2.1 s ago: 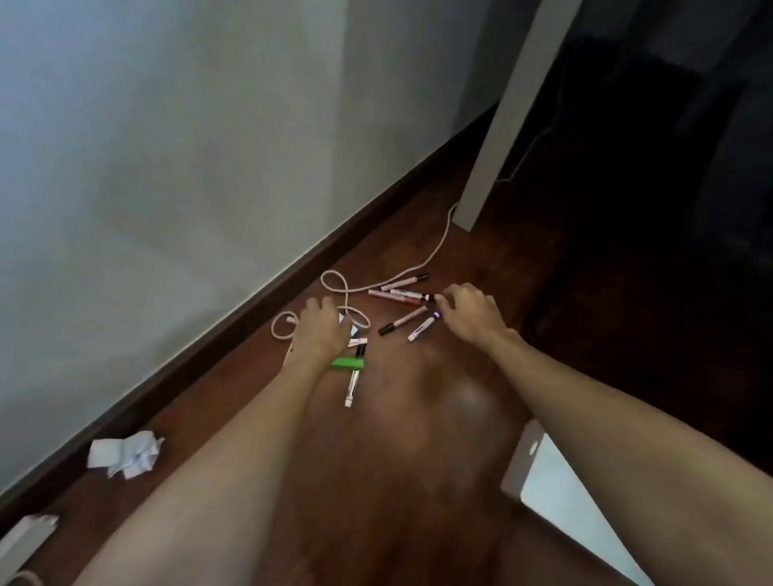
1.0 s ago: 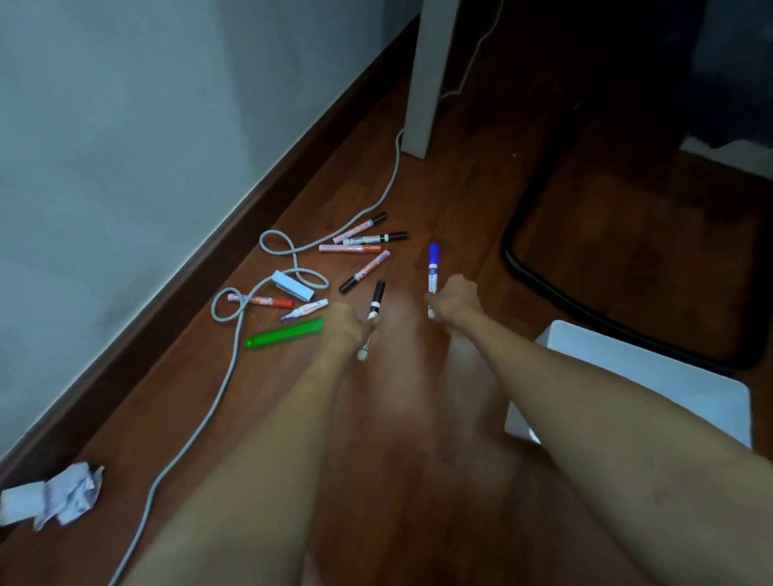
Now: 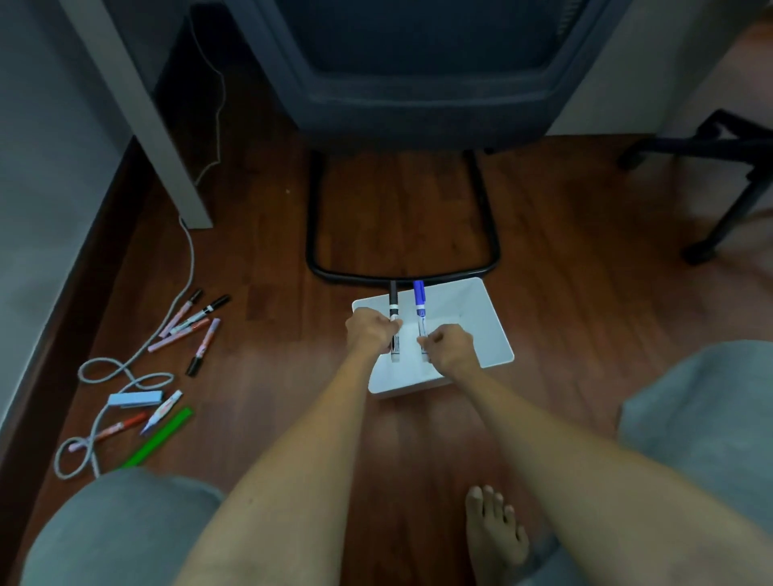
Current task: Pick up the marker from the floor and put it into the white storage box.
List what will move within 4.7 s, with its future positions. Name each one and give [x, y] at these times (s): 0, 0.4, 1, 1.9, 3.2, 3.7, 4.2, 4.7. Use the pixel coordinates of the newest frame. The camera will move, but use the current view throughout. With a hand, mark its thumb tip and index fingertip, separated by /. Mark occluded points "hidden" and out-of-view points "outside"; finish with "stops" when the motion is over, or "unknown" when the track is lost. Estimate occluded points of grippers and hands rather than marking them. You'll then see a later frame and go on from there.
white marker with black cap: [394, 320] [391, 367] [391, 367] [391, 367] [391, 367] hidden hidden hidden
white marker with blue cap: [420, 317] [398, 360] stops
green ruler: [158, 439] [158, 439] [158, 439] [179, 456] [403, 338] [378, 375] stops
pink marker with black cap: [203, 347] [203, 347] [203, 347] [215, 370] [413, 327] hidden hidden hidden
left hand: [402, 318]/[394, 335] [354, 303]/[349, 319] [145, 409]/[147, 414] [193, 464]/[175, 474] [393, 347]/[393, 348] [260, 326]/[255, 332] [101, 435]/[110, 425] [135, 432]/[140, 417]
right hand: [419, 337]/[427, 349] [390, 303]/[405, 318] [219, 344]/[230, 341] [226, 368]/[229, 355] [410, 311]/[422, 324] [306, 299]/[320, 294] [183, 377]/[184, 369] [172, 405]/[165, 401]

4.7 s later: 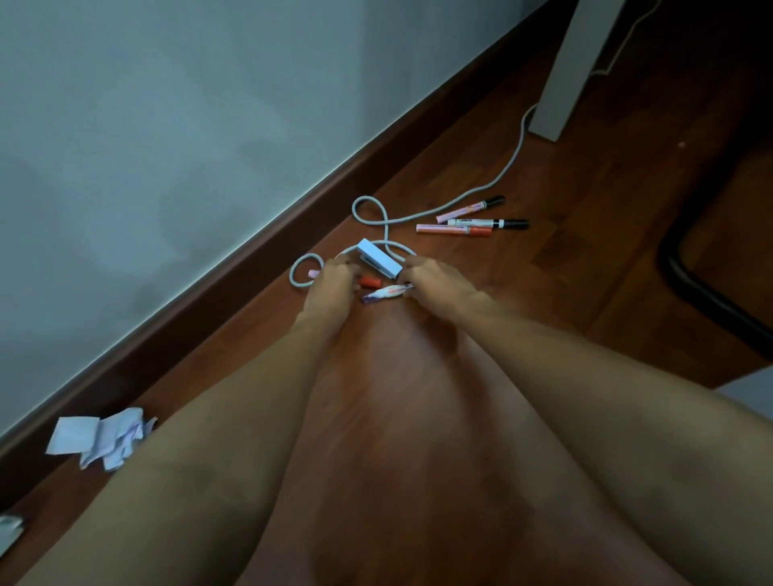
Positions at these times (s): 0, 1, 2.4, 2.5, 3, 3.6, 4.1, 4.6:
pink marker with red cap: [353, 279] outside hidden hidden hidden outside stops
white correction pen: [389, 292] outside hidden hidden hidden outside stops
light blue stapler: [379, 259] [379, 259] [386, 249] [385, 252] [425, 263] outside outside outside
pink marker with red cap: [454, 230] [454, 230] [452, 225] [449, 227] [505, 235] outside outside hidden
left hand: [366, 292]/[377, 281] outside/[735, 309] [402, 245]/[384, 259] [398, 247]/[382, 261] [432, 266]/[420, 283] outside outside [520, 212]/[515, 214]
right hand: [408, 293]/[402, 284] outside [476, 231]/[474, 226] [470, 231]/[471, 227] [519, 260]/[524, 262] outside outside [667, 225]/[668, 235]

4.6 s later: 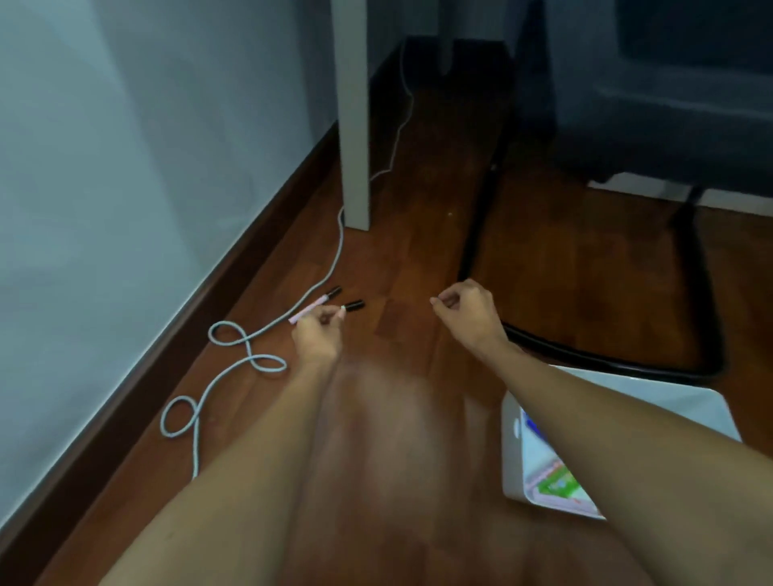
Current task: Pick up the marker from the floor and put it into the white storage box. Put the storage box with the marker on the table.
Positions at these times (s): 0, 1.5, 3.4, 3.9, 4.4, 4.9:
pink marker with black cap: [315, 304] [411, 297] outside stops
white marker with black cap: [343, 308] [487, 285] outside outside hidden hidden
left hand: [341, 314]/[341, 314] [411, 329]/[408, 331] unknown
right hand: [435, 299]/[440, 303] [511, 312]/[512, 313] unknown

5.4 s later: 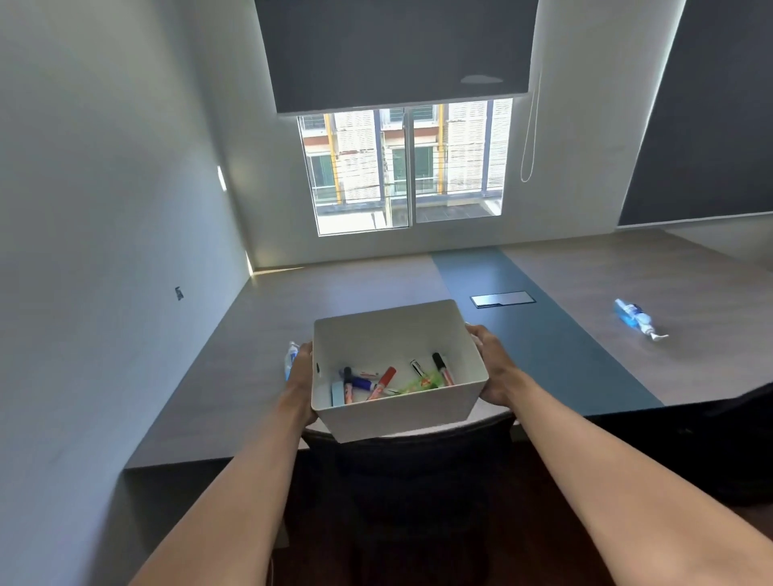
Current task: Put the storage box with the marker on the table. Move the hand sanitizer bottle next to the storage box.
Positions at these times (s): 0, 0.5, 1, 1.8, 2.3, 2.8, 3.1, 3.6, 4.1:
white storage box: [397, 369] [383, 322] [381, 315] [384, 328] stops
blue hand sanitizer pump bottle: [291, 360] [291, 360] [291, 360] [291, 360] [291, 360] [291, 360] [291, 360] [294, 362] [300, 325]
left hand: [322, 339]/[346, 356] [330, 302]/[348, 314] [338, 306]/[356, 315] [340, 312]/[353, 323] [304, 310]/[301, 312] [267, 330]/[265, 334] [277, 353]/[275, 361] [289, 361]/[292, 367] [295, 333]/[295, 330]
right hand: [458, 327]/[438, 342] [428, 297]/[412, 308] [418, 296]/[405, 309] [418, 309]/[414, 321] [364, 299]/[368, 297] [299, 320]/[302, 323] [298, 348]/[305, 351] [296, 359]/[299, 363] [299, 330]/[309, 326]

